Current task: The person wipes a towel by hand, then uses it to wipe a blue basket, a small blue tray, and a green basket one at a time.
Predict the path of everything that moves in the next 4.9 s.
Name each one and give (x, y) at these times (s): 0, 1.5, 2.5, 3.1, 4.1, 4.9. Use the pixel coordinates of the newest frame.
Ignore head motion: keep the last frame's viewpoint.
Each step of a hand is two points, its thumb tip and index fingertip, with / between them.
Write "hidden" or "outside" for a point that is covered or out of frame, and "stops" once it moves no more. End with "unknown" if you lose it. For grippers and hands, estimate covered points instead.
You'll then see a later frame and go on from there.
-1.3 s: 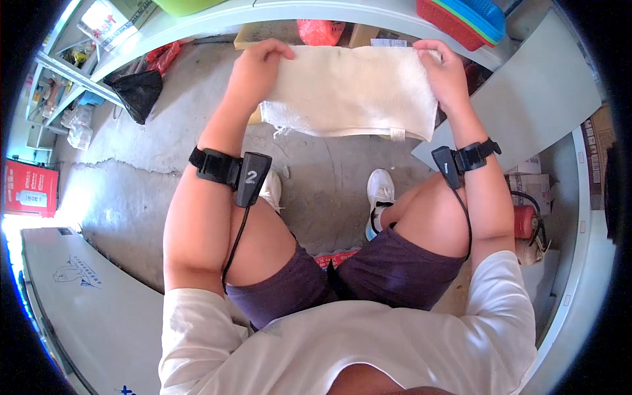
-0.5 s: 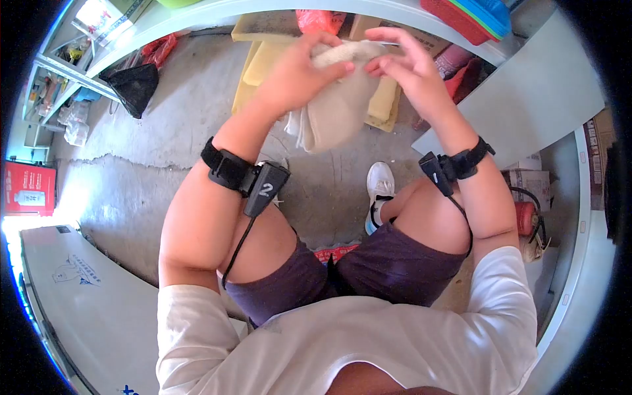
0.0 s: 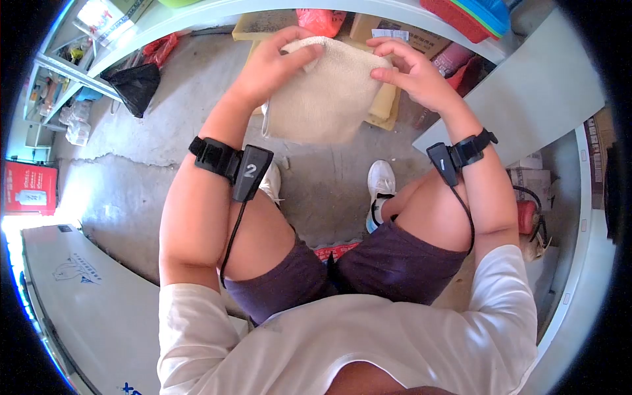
cream towel: (322, 93) (361, 98) (341, 81) (343, 81) (342, 82) hidden
left hand: (321, 51)/(318, 47) (356, 92)/(349, 69) (333, 41)/(321, 28) (329, 42)/(316, 32) (329, 44)/(314, 34) unknown
right hand: (374, 74)/(372, 59) (367, 85)/(367, 36) (378, 62)/(380, 39) stops

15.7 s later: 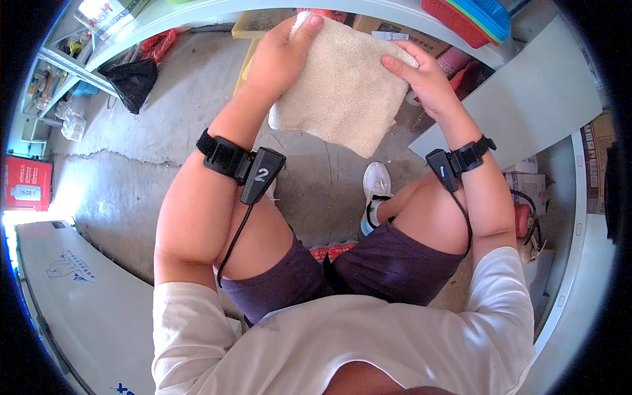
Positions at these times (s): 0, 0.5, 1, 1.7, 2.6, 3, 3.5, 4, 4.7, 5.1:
cream towel: (342, 85) (341, 85) (341, 85) (341, 85) (341, 85) (340, 85) (366, 78) (363, 64) (365, 70) (371, 50)
left hand: (318, 22)/(314, 27) (319, 21)/(314, 28) (319, 21)/(314, 27) (319, 21)/(313, 26) (320, 21)/(314, 29) (320, 22)/(313, 28) (357, 61)/(356, 57) (330, 40)/(330, 34) (335, 60)/(339, 39) (345, 46)/(339, 25)
right hand: (384, 60)/(379, 49) (383, 60)/(379, 49) (383, 60)/(379, 49) (383, 60)/(378, 49) (382, 60)/(378, 50) (382, 60)/(379, 50) (412, 38)/(403, 30) (400, 45)/(396, 32) (406, 61)/(390, 46) (407, 48)/(397, 35)

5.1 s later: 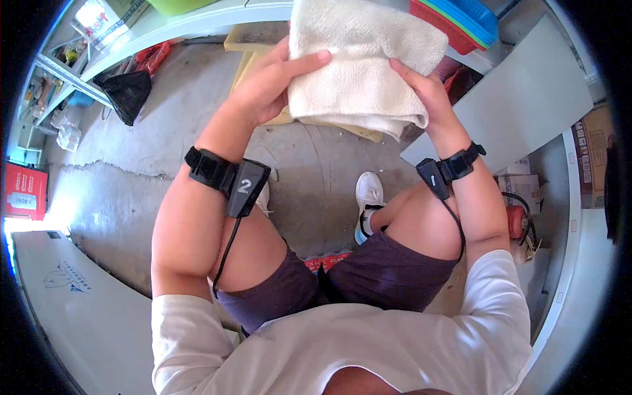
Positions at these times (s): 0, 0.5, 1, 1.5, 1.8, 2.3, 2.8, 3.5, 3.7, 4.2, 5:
cream towel: (359, 65) (356, 62) (357, 62) (356, 62) (356, 62) (356, 63) (344, 63) (317, 57) (318, 59) (322, 57) (304, 82)
blue plastic mesh basket: (465, 14) (465, 14) (465, 14) (465, 14) (465, 14) (465, 14) (465, 14) outside outside outside outside
left hand: (333, 62)/(328, 41) (319, 64)/(316, 42) (319, 52)/(316, 44) (326, 61)/(320, 48) (330, 73)/(322, 53) (325, 66)/(321, 50) (307, 44)/(319, 48) (290, 47)/(291, 39) (292, 49)/(293, 41) (294, 43)/(298, 35) (284, 36)/(300, 30)
right hand: (394, 61)/(385, 48) (378, 80)/(375, 56) (381, 78)/(381, 54) (380, 75)/(382, 51) (381, 75)/(382, 52) (383, 71)/(377, 55) (385, 59)/(377, 48) (465, 8)/(472, 1) (463, 11)/(468, 10) (488, 8)/(494, 6) (345, 87)/(331, 59)

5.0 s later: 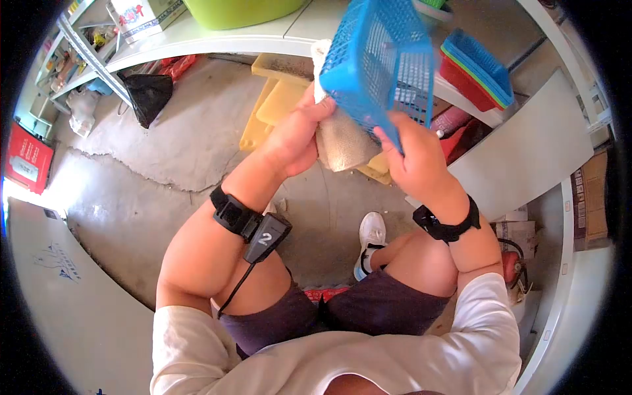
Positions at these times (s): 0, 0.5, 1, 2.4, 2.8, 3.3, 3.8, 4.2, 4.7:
cream towel: (341, 133) (287, 42) (288, 49) (382, 164) (377, 179) (346, 159) (298, 77) (304, 74) (287, 87)
blue plastic mesh basket: (380, 67) (363, 93) (365, 101) (435, 71) (356, 78) (400, 72) (388, 96) (395, 95) (380, 94)
left hand: (331, 88)/(341, 81) (310, 71)/(317, 62) (303, 72)/(316, 67) (367, 121)/(382, 133) (343, 101)/(370, 112) (320, 99)/(345, 108) (296, 69)/(294, 55) (313, 83)/(310, 70) (297, 84)/(301, 81)
right hand: (378, 145)/(371, 120) (373, 172)/(361, 157) (384, 187)/(371, 167) (430, 123)/(420, 107) (383, 146)/(372, 126) (399, 144)/(384, 122) (390, 176)/(376, 163) (391, 172)/(382, 160) (391, 178)/(382, 168)

